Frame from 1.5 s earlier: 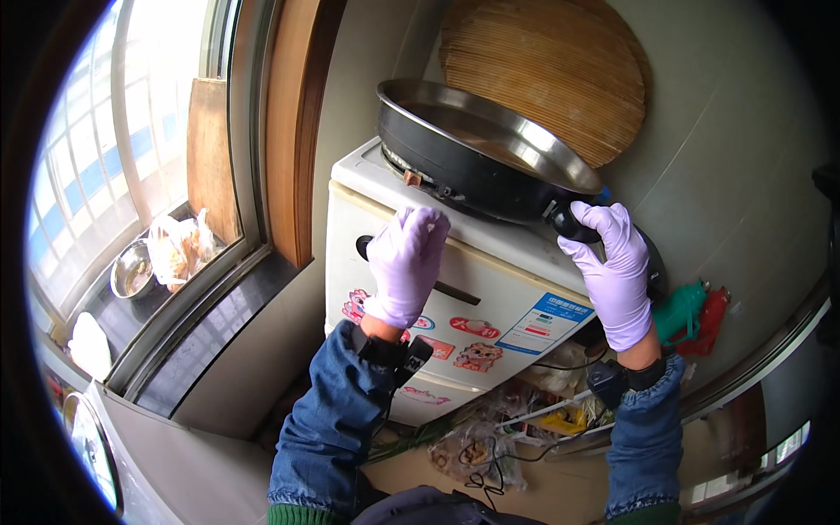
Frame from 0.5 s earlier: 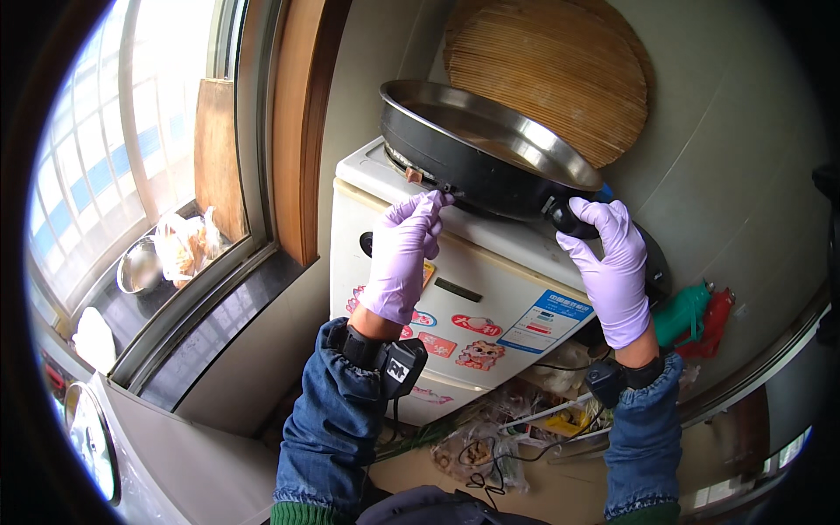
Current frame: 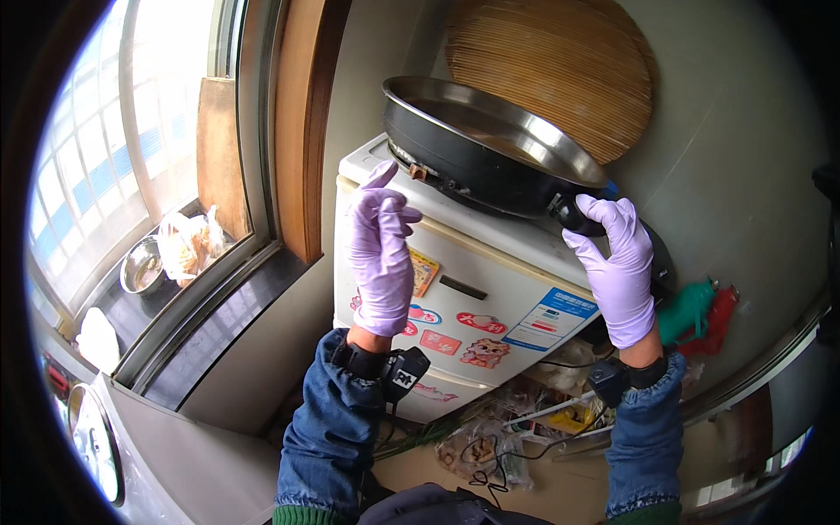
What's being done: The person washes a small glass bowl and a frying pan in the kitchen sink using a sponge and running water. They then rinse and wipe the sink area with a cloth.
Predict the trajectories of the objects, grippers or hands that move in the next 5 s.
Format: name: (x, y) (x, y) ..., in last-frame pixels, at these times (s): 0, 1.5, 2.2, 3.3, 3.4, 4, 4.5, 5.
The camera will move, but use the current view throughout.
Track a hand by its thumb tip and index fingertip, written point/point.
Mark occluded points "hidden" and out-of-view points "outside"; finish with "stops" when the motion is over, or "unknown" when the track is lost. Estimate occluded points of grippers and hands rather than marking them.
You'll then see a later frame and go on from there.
left hand: (389, 205)/(398, 197) outside outside unknown
right hand: (571, 233)/(584, 204) outside outside unknown

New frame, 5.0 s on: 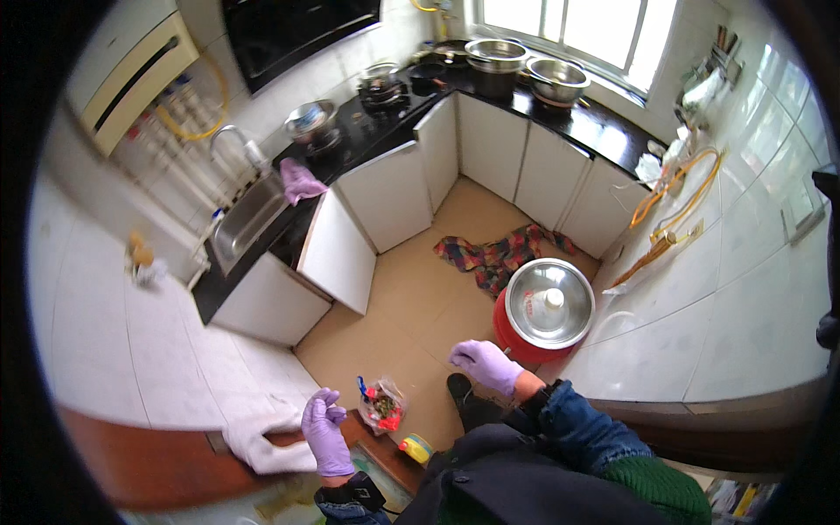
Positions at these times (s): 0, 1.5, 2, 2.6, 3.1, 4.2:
blue tap handle: (217, 214) (217, 214) (221, 224) (224, 227) (236, 244) (226, 222)
left hand: (317, 399)/(322, 390) (241, 238)/(241, 241) (233, 241)/(242, 237) (238, 232)/(238, 232) (236, 243)/(241, 237) (224, 222)/(221, 216)
right hand: (453, 360)/(453, 359) (264, 208)/(263, 207) (233, 224)/(229, 224) (230, 224)/(225, 227) (238, 239)/(237, 242) (233, 236)/(230, 239)

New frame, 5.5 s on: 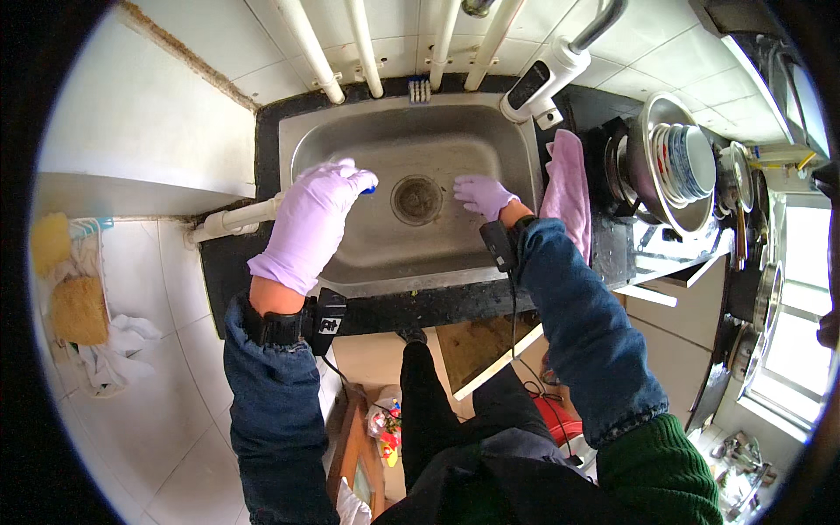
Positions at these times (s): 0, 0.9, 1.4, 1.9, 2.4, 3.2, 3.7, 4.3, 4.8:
round mesh sink strainer: (416, 199) (405, 202) (361, 255) (340, 244) stops
blue tap handle: (364, 186) (341, 186) stops
left hand: (355, 193)/(371, 176) (342, 306)/(336, 281) (339, 268)/(336, 264) (323, 264)/(319, 257) stops
right hand: (453, 208)/(444, 195) (423, 198)/(429, 199) (410, 216)/(411, 215) (448, 206)/(438, 203) (419, 219)/(415, 220) (443, 205)/(435, 202) (421, 197)/(422, 196) (415, 202)/(417, 199) (441, 214)/(435, 207)

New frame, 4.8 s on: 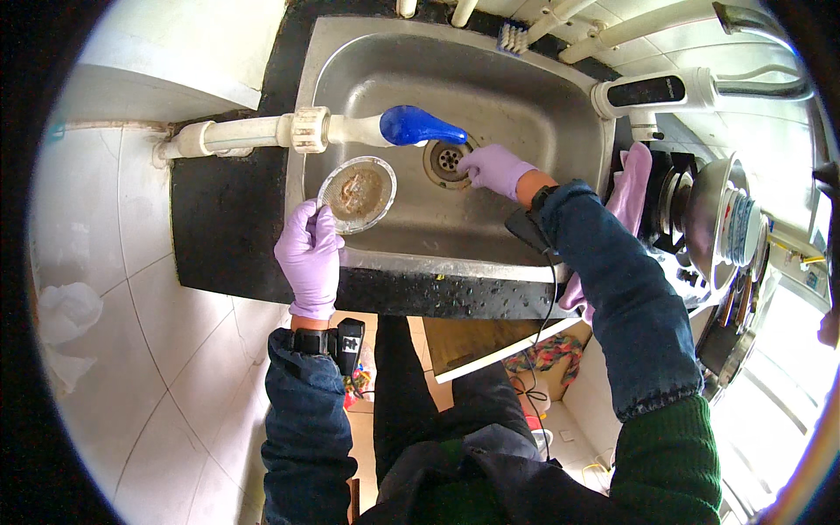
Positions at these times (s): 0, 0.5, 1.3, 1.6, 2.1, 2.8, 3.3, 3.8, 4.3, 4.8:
round mesh sink strainer: (357, 194) (358, 194) (416, 221) (423, 264) (412, 370) (346, 423) (344, 391) (362, 376) (362, 374) (379, 405)
left hand: (327, 213)/(323, 203) (328, 213)/(324, 202) (382, 232)/(383, 230) (392, 258)/(395, 253) (387, 384)/(383, 374) (411, 461)/(411, 453) (433, 445)/(431, 439) (437, 435)/(435, 429) (436, 435)/(434, 430) (401, 447)/(400, 439)
right hand: (472, 181)/(467, 171) (452, 184)/(451, 177) (424, 242)/(408, 226) (458, 275)/(459, 264) (444, 374)/(446, 359) (358, 418)/(363, 413) (357, 388)/(356, 386) (373, 369)/(371, 369) (368, 372)/(367, 370) (396, 406)/(407, 404)

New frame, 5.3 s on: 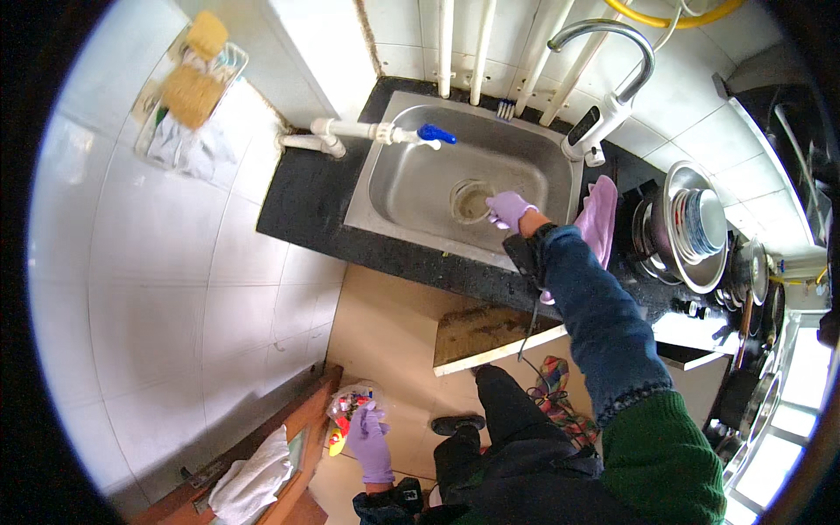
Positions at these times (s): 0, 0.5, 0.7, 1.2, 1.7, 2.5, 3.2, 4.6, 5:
blue tap handle: (434, 134) (434, 134) (434, 134) (432, 140) (433, 142) (425, 150) (425, 150) (441, 130) (435, 134)
left hand: (370, 414)/(370, 403) (366, 332)/(391, 323) (363, 238)/(415, 228) (402, 176)/(439, 174) (435, 155)/(450, 148) (429, 154)/(450, 166) (421, 155)/(448, 149) (428, 169)/(439, 174) (390, 176)/(448, 178)
right hand: (485, 201)/(488, 214) (504, 183)/(483, 201) (506, 170)/(484, 185) (446, 154)/(438, 141) (452, 152)/(441, 131) (440, 167)/(436, 161) (475, 161)/(449, 148) (408, 146)/(419, 145) (415, 188)/(411, 179)

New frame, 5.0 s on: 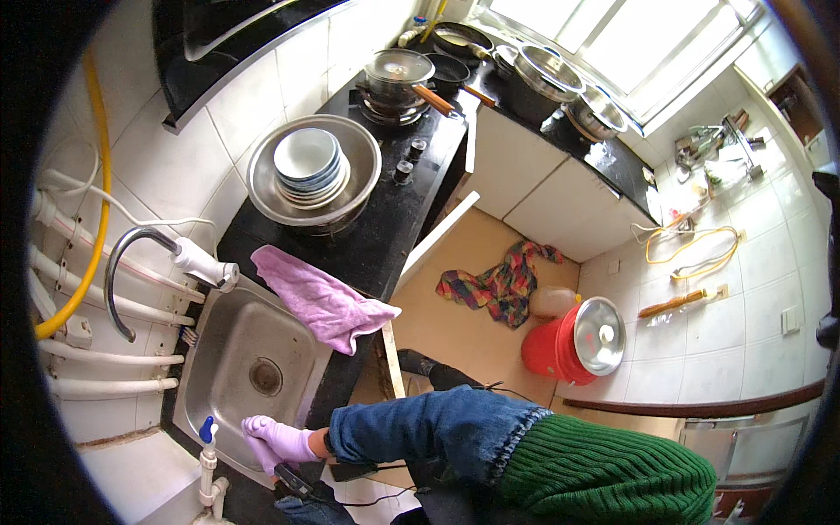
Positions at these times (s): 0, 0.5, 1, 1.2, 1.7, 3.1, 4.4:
pale yellow plastic spoon: hidden hidden (589, 109) (589, 109) (589, 109) (583, 121) (626, 136)
left hand: (241, 460)/(243, 411) (240, 445)/(239, 446) (284, 400)/(259, 419) (289, 391)/(252, 415) (403, 233)/(401, 253) (531, 83)/(518, 89) (538, 98)/(531, 103)
right hand: (251, 437)/(244, 435) (276, 420)/(274, 414) (364, 361)/(362, 358) (390, 325)/(379, 311) (449, 214)/(441, 210) (582, 141)/(582, 142) (625, 155)/(628, 159)

